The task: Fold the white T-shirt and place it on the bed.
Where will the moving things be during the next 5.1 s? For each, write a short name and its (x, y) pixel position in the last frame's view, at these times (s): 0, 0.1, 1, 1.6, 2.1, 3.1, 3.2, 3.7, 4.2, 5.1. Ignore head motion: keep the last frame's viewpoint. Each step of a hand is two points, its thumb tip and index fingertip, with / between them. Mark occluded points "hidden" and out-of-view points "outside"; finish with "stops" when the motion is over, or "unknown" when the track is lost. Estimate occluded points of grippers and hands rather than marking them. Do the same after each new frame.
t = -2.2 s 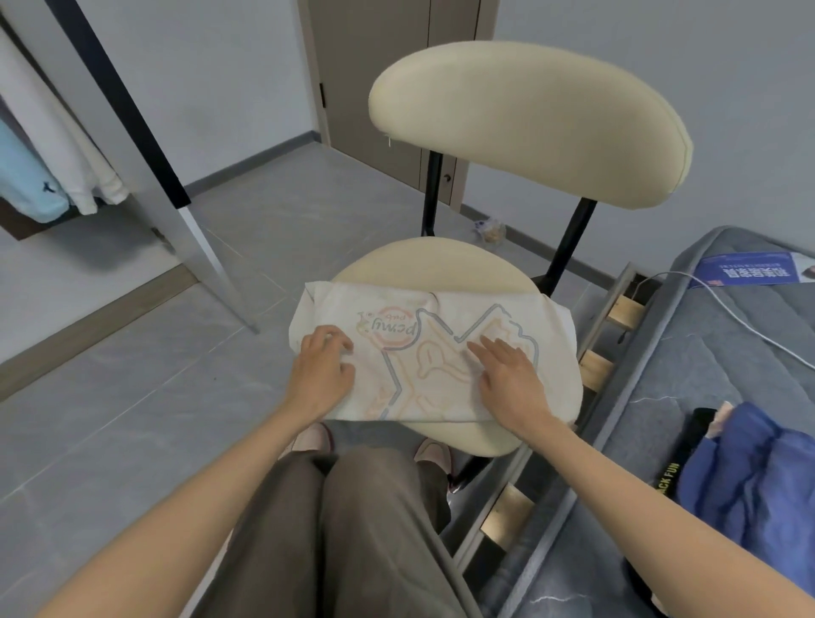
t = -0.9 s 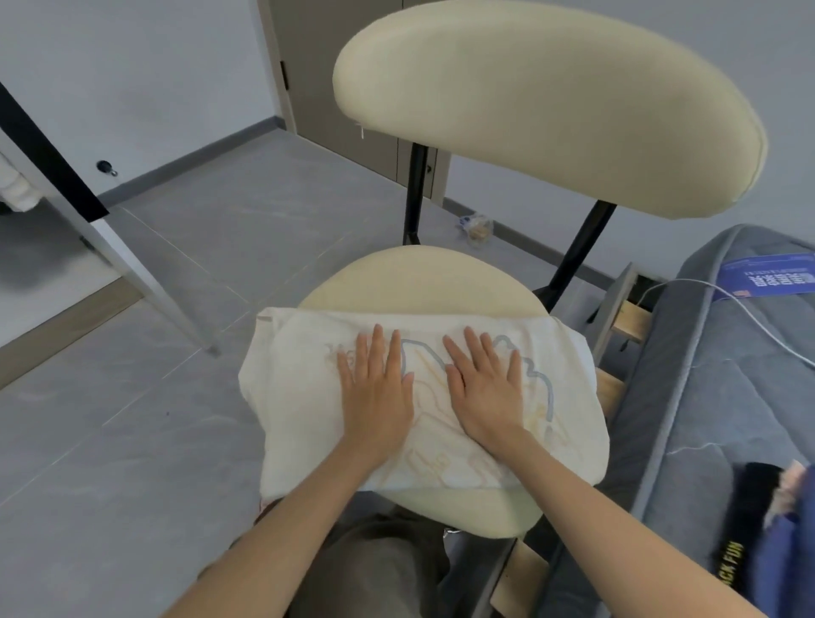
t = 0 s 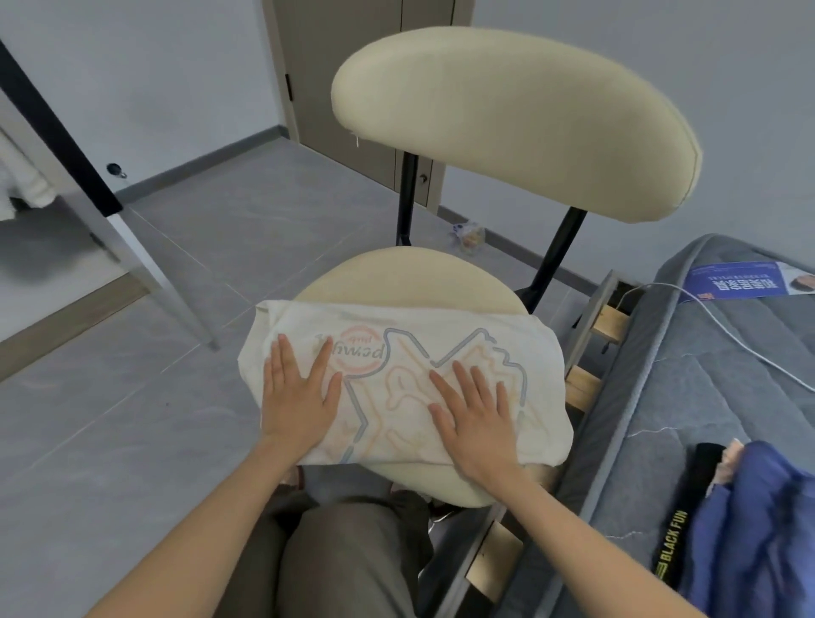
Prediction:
white printed T-shirt: (407, 382) (405, 381) (396, 384) (373, 368) (417, 377) (431, 370) (429, 374) (441, 374) (374, 364) (443, 363)
left hand: (337, 370)/(319, 332) (332, 374)/(312, 337) (305, 386)/(235, 360) (264, 346)/(246, 345) (358, 345)/(335, 327) (351, 411)/(365, 398) (330, 374)/(343, 368) (353, 371)/(331, 384) (304, 337)/(294, 347) (415, 378)/(412, 341)
right hand: (438, 406)/(437, 370) (436, 403)/(437, 369) (304, 334)/(321, 293) (284, 286)/(287, 287) (385, 279)/(379, 275) (436, 349)/(465, 309) (415, 347)/(427, 311) (393, 372)/(409, 334) (368, 334)/(379, 309) (477, 361)/(491, 344)

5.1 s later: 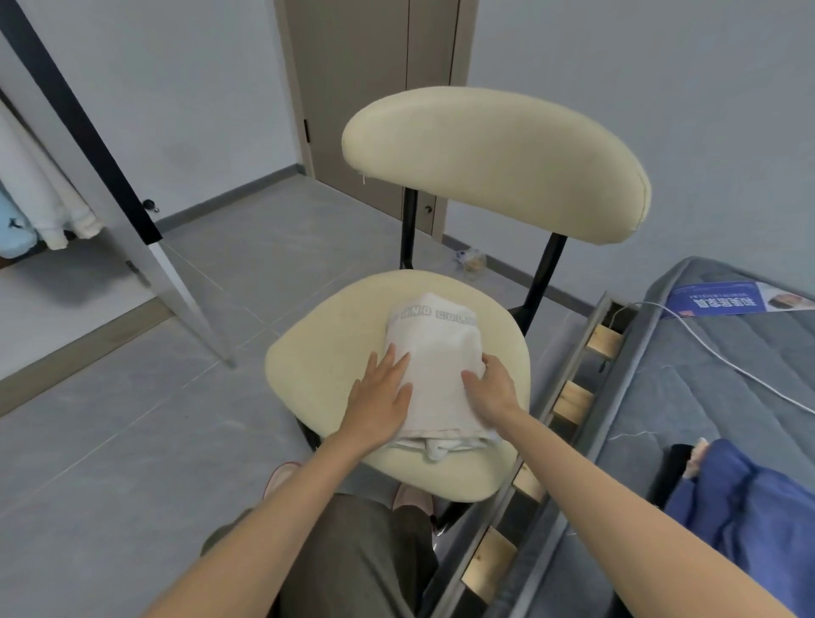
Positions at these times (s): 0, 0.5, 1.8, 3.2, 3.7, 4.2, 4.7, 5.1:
white printed T-shirt: (436, 370) (440, 380) (438, 382) outside outside outside outside outside
folded blue and pink clothes: (749, 516) (749, 516) (749, 516) (749, 516) (749, 516) (749, 516) (749, 516) outside
black garment with yellow lettering: (670, 474) (670, 474) (670, 474) (670, 474) (670, 474) (670, 474) (670, 474) outside
left hand: (409, 381)/(408, 349) (418, 380)/(405, 347) (413, 347)/(405, 348) outside outside (779, 564)/(778, 507) (781, 574)/(712, 490) (805, 562)/(690, 479)
right hand: (466, 368)/(480, 354) (449, 349)/(444, 319) (453, 371)/(497, 354) outside outside outside outside outside

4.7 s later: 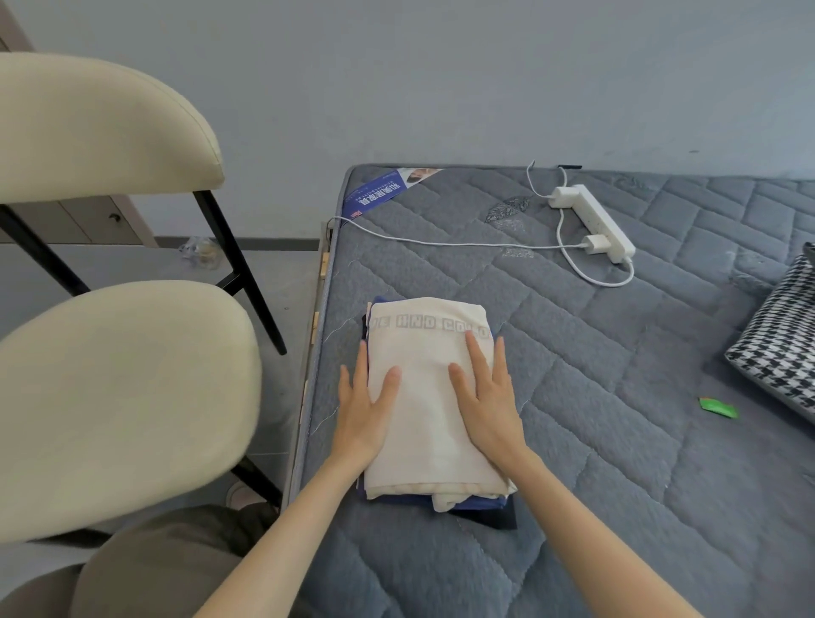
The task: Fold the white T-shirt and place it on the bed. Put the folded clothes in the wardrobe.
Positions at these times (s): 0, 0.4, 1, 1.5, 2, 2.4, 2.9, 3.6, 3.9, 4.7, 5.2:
white printed T-shirt: (430, 399) (432, 395) (429, 388) (346, 337) (34, 411) outside hidden hidden hidden hidden hidden
folded blue and pink clothes: (452, 502) (436, 499) (428, 496) (338, 490) outside outside hidden hidden hidden hidden hidden
black garment with yellow lettering: (492, 516) (490, 516) (492, 515) (445, 469) (163, 511) outside hidden hidden hidden hidden hidden
left hand: (399, 363)/(361, 337) (399, 347)/(358, 337) (386, 338)/(360, 308) (273, 276)/(239, 234) outside outside unknown
right hand: (455, 362)/(472, 329) (472, 356)/(505, 342) (466, 343)/(479, 327) (392, 271)/(406, 242) (42, 314)/(94, 272) outside unknown

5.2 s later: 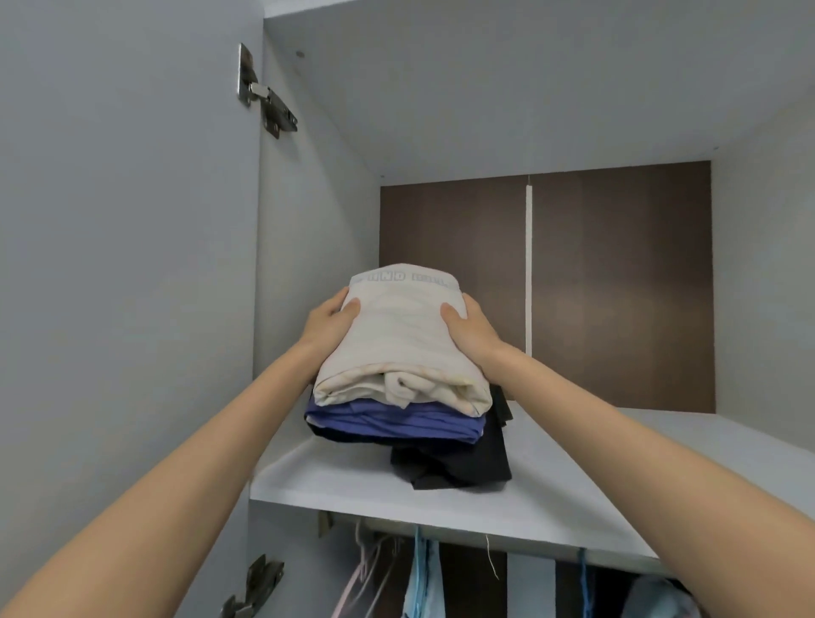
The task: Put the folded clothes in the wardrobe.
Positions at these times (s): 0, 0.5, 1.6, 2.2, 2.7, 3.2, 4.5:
white printed T-shirt: (402, 340) (409, 383) (413, 385) (402, 372) (378, 377) (386, 376) (631, 365)
folded blue and pink clothes: (397, 422) (407, 445) (376, 442) (452, 386) (439, 385) (415, 401) (672, 415)
black garment with yellow lettering: (452, 459) (449, 469) (478, 466) (452, 440) stops
left hand: (358, 299)/(353, 286) (369, 365)/(369, 363) (484, 433)/(467, 380) (441, 396)/(437, 367) (430, 400)/(435, 359) (396, 436)/(380, 351) (641, 420)/(665, 375)
right hand: (444, 303)/(455, 291) (439, 352)/(451, 354) (473, 414)/(464, 418) (473, 412)/(468, 413) (450, 396)/(458, 406) (447, 358)/(445, 370) (631, 361)/(629, 366)

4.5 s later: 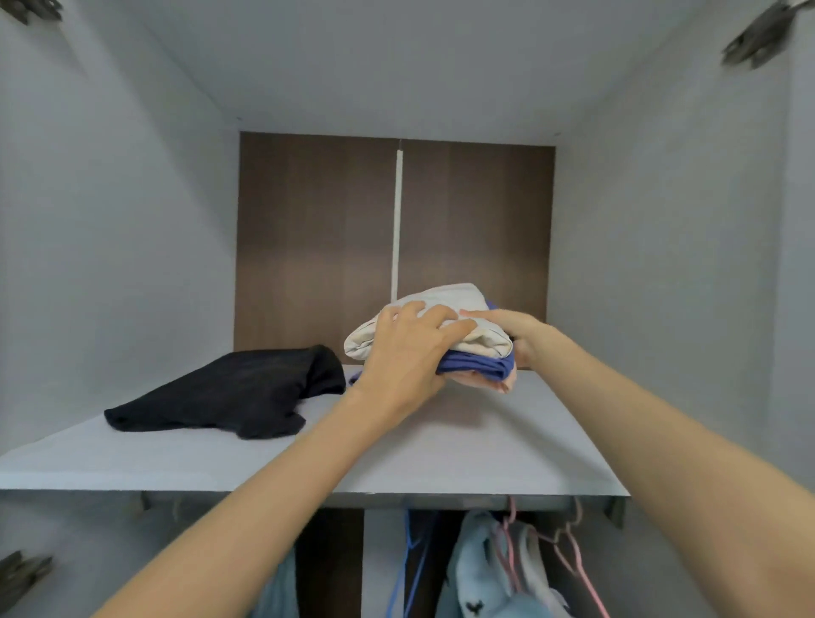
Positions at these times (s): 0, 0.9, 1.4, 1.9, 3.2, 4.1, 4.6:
white printed T-shirt: (439, 321) (498, 379) (553, 375) (565, 374) (496, 357) stops
folded blue and pink clothes: (469, 367) (516, 432) (566, 426) (575, 421) (496, 394) stops
black garment with yellow lettering: (236, 392) (236, 392) (236, 392) (236, 392) (228, 379) (217, 374) (257, 381)
left hand: (445, 373)/(466, 330) (465, 362)/(448, 361) (536, 361)/(505, 364) (524, 361)/(522, 372) (237, 383)/(251, 358) (198, 408)/(228, 355) (285, 421)/(293, 354)
right hand: (453, 320)/(454, 326) (515, 354)/(491, 351) (591, 369)/(567, 355) (600, 355)/(566, 339) (293, 351)/(309, 362) (277, 360)/(278, 357) (329, 376)/(340, 370)

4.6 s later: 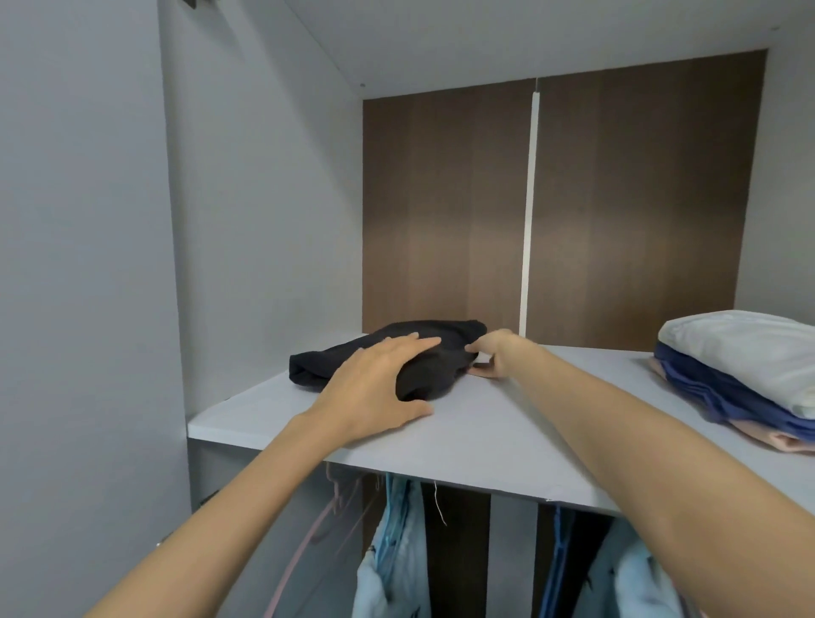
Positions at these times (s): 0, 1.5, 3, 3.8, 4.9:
black garment with yellow lettering: (401, 357) (359, 360) (353, 356) (353, 356) hidden
left wardrobe door: (89, 319) (89, 319) (89, 319) (89, 319) outside
left hand: (433, 401)/(439, 330) (363, 348)/(342, 339) unknown
right hand: (464, 353)/(474, 346) (375, 336)/(386, 333) outside/(552, 614) unknown

